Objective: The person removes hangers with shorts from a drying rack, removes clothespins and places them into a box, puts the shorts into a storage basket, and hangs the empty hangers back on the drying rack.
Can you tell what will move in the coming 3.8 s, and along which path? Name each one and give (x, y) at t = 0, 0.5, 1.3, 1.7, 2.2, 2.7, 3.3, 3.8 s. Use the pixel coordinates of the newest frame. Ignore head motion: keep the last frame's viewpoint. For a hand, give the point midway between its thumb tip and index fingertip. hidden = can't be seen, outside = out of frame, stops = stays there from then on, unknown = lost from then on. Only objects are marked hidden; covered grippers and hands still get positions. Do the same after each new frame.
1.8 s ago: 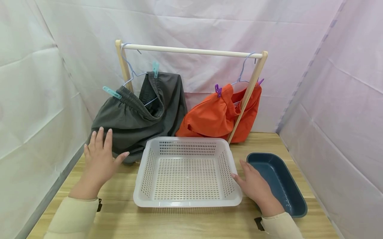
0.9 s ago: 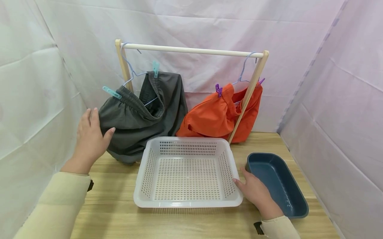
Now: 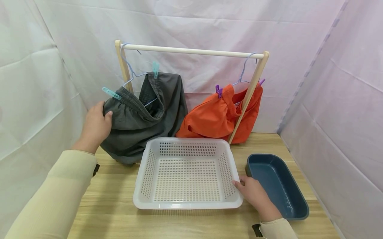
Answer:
dark gray shorts: (141, 119) (142, 120) (143, 119) (142, 117) (140, 116) (138, 118) (128, 121) (123, 123)
light blue wire hanger: (133, 74) (134, 74) (135, 74) (132, 70) (128, 66) (121, 68) (98, 72) (77, 77)
teal clothespin: (156, 70) (156, 70) (158, 71) (156, 67) (153, 62) (150, 62) (133, 64) (121, 66)
teal clothespin: (111, 93) (111, 93) (113, 92) (109, 91) (105, 89) (97, 92) (74, 101) (54, 109)
left hand: (105, 105) (106, 107) (106, 107) (103, 106) (99, 104) (91, 107) (71, 116) (55, 120)

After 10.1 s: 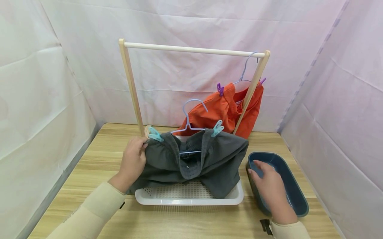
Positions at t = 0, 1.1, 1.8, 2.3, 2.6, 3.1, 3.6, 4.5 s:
dark gray shorts: (191, 162) (192, 170) (192, 173) stops
light blue wire hanger: (188, 124) (196, 141) (197, 146) (195, 149) (194, 151) stops
teal clothespin: (217, 129) (223, 147) (223, 153) (221, 155) (220, 156) stops
teal clothespin: (156, 135) (164, 147) (167, 150) (165, 154) (165, 155) stops
left hand: (145, 143) (153, 154) (156, 157) (156, 160) (154, 163) (151, 166) stops
right hand: (253, 167) (239, 157) (238, 164) (237, 167) (236, 168) (236, 168) (227, 157) (223, 158)

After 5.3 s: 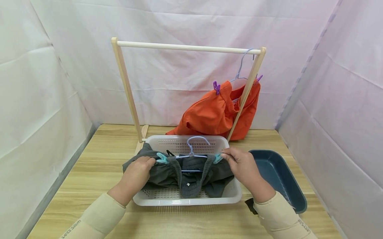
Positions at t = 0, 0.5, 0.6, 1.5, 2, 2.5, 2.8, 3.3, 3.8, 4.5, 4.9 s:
teal clothespin: (218, 159) (218, 158) (218, 158) (223, 150) (234, 147) (248, 148) (253, 150) (256, 154) (257, 158) (256, 163) hidden
right hand: (221, 157) (222, 157) (221, 157) (227, 152) (238, 149) (251, 148) (255, 150) (256, 155) (257, 162) (258, 169) (258, 170)

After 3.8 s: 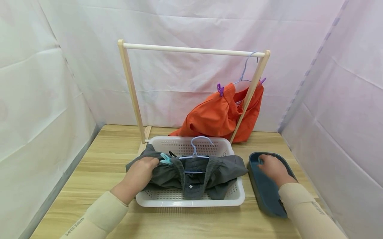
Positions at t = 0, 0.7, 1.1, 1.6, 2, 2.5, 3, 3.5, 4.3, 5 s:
teal clothespin: (260, 160) (259, 165) hidden hidden hidden hidden (260, 176) stops
right hand: (260, 164) (260, 171) (261, 173) (259, 174) (257, 174) (258, 173) (261, 166) (259, 160) (239, 161) (198, 165)

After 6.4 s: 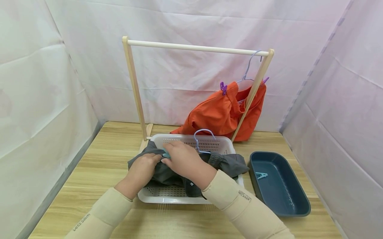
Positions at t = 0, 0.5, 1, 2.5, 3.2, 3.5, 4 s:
dark gray shorts: (183, 179) (183, 178) (183, 179) (183, 181) (182, 176) (182, 174) (190, 173)
teal clothespin: (166, 155) (166, 155) (165, 155) (162, 151) (173, 154) (180, 158) (199, 164)
right hand: (161, 155) (162, 154) (163, 156) (160, 152) (169, 155) (177, 160) (197, 168)

